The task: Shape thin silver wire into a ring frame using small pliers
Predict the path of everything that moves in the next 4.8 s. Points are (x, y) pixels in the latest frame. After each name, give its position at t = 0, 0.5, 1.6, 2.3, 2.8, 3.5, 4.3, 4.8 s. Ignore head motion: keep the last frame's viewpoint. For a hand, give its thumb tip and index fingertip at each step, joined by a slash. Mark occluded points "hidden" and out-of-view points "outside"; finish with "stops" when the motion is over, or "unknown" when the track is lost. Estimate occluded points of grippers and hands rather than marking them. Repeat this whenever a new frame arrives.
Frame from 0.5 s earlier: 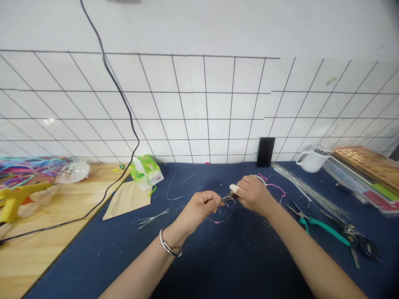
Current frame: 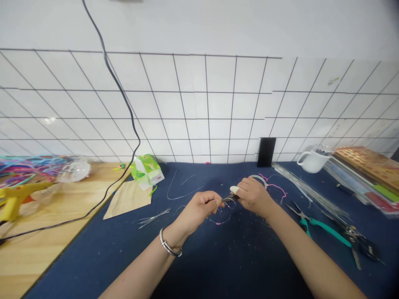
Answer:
silver wire ring frame with pink wrap: (223, 210) (223, 210) (222, 218) (222, 220) (223, 218) (222, 215) (223, 211) (224, 214)
left hand: (221, 201)/(224, 207) (221, 201)/(224, 207) (224, 206)/(224, 215) (224, 208)/(224, 217) (225, 206)/(225, 215) (226, 208)/(225, 213) stops

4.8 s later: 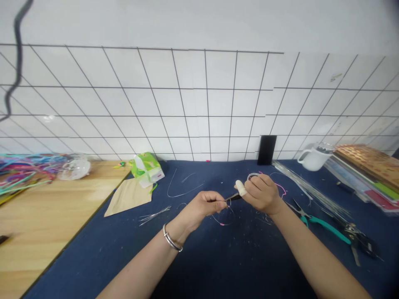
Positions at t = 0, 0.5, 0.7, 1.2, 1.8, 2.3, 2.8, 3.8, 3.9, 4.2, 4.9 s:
silver wire ring frame with pink wrap: (224, 212) (223, 207) (223, 206) (223, 204) (220, 203) (221, 204) (221, 201) stops
left hand: (226, 204)/(226, 207) (226, 204)/(222, 208) (224, 202)/(220, 208) (221, 201)/(218, 209) (221, 196)/(223, 200) (222, 199)/(221, 203) (219, 199)/(218, 205) (222, 198)/(220, 203) (222, 198)/(220, 202) (220, 197)/(218, 201) (220, 196)/(221, 198)
right hand: (243, 189)/(238, 187) (242, 189)/(237, 187) (241, 189)/(237, 188) (242, 189)/(244, 194) (244, 187)/(242, 188) (240, 188)/(236, 188) (238, 188)/(235, 188) (239, 190)/(236, 190) (238, 190)/(236, 189) (237, 190)/(234, 191) (238, 188)/(235, 187)

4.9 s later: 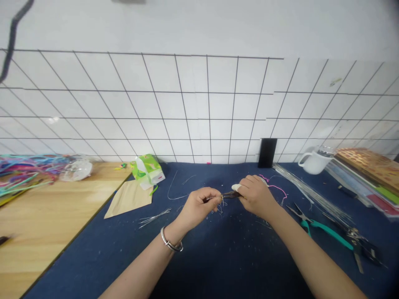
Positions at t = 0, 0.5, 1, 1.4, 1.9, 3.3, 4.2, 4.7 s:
left hand: (221, 199)/(221, 201) (221, 197)/(223, 199) (216, 191)/(219, 196) (217, 191)/(219, 198) (217, 193)/(217, 198) (217, 196)/(217, 200) (220, 195)/(224, 201) (217, 194)/(220, 197)
right hand: (239, 191)/(236, 190) (240, 189)/(241, 192) (240, 189)/(237, 187) (238, 189)/(237, 189) (238, 189)/(234, 186) (237, 191)/(235, 188) (239, 193)/(240, 195) (227, 197)/(232, 192)

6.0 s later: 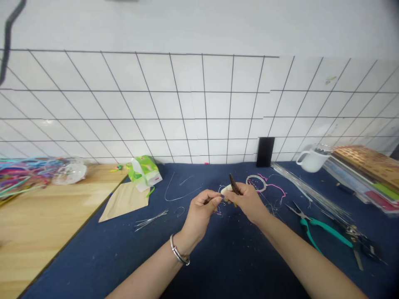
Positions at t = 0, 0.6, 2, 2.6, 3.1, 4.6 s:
small dark pliers: (235, 188) (235, 187) (230, 193) (232, 191) (230, 191) (216, 207)
silver wire ring frame with pink wrap: (221, 199) (221, 199) (220, 204) (221, 205) (220, 203) (205, 229)
left hand: (221, 198)/(220, 198) (222, 197)/(222, 197) (220, 198)/(218, 201) (220, 196)/(219, 199) (218, 195)/(217, 198) (203, 220)/(206, 228)
right hand: (226, 193)/(225, 194) (226, 191)/(226, 193) (224, 196)/(225, 199) (225, 196)/(224, 197) (224, 198)/(222, 194) (207, 215)/(207, 215)

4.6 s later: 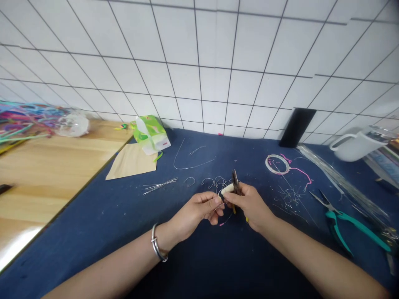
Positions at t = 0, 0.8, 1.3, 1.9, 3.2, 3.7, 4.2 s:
small dark pliers: (237, 187) (236, 188) (237, 188) (233, 194) stops
left hand: (221, 199)/(224, 207) (220, 201)/(220, 209) (222, 202)/(221, 208) (216, 195)/(216, 201) (218, 195)/(219, 203) stops
right hand: (226, 194)/(226, 193) (225, 197)/(224, 192) (226, 194)/(224, 191) (240, 194)/(234, 192) (237, 193)/(233, 190) stops

